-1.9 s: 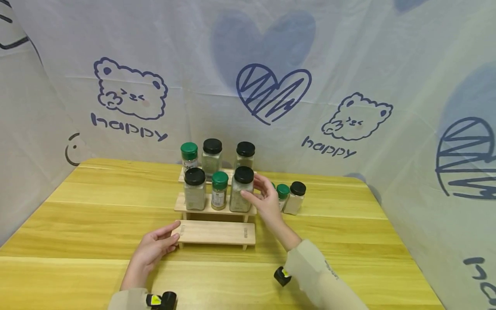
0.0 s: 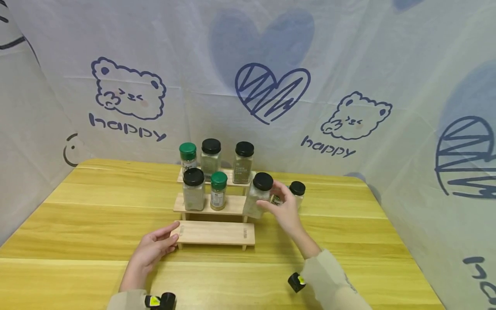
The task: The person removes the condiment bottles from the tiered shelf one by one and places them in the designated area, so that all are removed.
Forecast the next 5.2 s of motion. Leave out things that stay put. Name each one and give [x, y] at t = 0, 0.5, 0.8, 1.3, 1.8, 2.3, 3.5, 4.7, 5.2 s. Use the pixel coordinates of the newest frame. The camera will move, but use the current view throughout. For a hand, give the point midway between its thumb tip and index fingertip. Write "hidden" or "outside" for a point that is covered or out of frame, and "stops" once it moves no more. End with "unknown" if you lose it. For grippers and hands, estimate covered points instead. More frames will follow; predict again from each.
black-lidded glass jar of greenish-beige spice: [258, 195] [269, 198] [273, 200] [270, 208] [267, 213] [266, 214] [268, 210] stops
right hand: [261, 190] [272, 192] [276, 193] [272, 201] [268, 206] [267, 204] [269, 203] [274, 215] [266, 215]

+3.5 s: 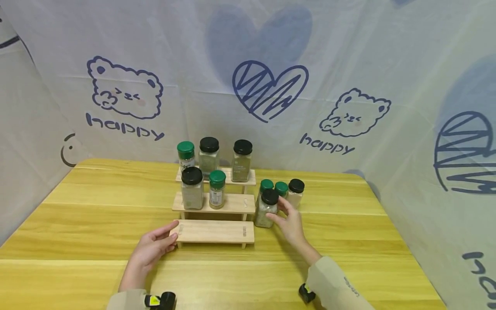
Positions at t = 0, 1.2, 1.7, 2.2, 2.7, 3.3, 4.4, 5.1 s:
right hand: [268, 202] [274, 213] [265, 214] [255, 206] [241, 199] [228, 189] [219, 180] [226, 182]

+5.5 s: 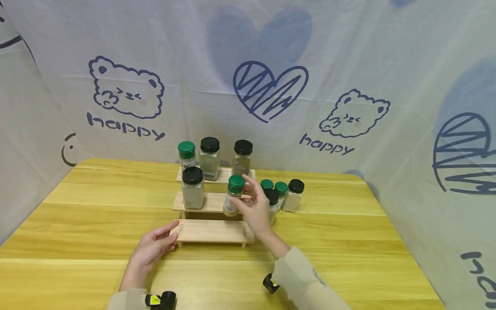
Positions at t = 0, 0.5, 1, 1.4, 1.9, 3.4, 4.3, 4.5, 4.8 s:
small green-capped spice bottle: [234, 195] [245, 201] [257, 206] [266, 208] [280, 209] stops
right hand: [236, 185] [246, 190] [259, 195] [267, 198] [281, 200] [284, 201] [282, 201] [282, 203] [284, 205]

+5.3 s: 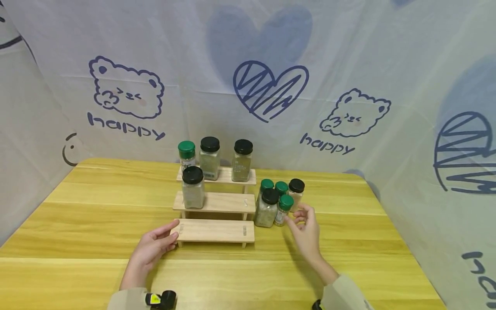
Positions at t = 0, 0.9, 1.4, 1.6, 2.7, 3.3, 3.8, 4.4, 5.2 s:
black-lidded glass jar of pale powder: [193, 188] [193, 188] [193, 188] [193, 188] [193, 188] [194, 188] [197, 189] [203, 192] [220, 196]
right hand: [287, 209] [263, 214] [251, 211] [243, 207] [204, 186] [195, 182] [199, 183] [205, 184] [223, 187]

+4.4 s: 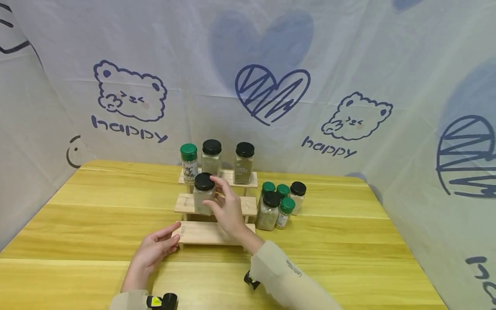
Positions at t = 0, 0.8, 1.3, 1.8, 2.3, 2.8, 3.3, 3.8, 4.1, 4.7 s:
black-lidded glass jar of pale powder: [205, 195] [222, 199] [230, 203] [237, 207] [245, 214] [257, 217] [266, 224] [275, 227] [282, 230] [295, 227]
right hand: [207, 187] [224, 190] [233, 194] [241, 199] [248, 205] [261, 209] [269, 216] [278, 220] [284, 222] [296, 220]

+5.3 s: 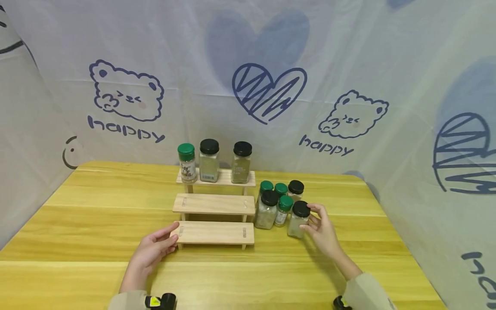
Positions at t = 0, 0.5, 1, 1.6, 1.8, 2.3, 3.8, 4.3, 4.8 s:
right hand: [300, 212] [300, 208] [300, 206] [299, 204] [301, 204] [304, 210] [281, 220] [275, 214] [266, 208]

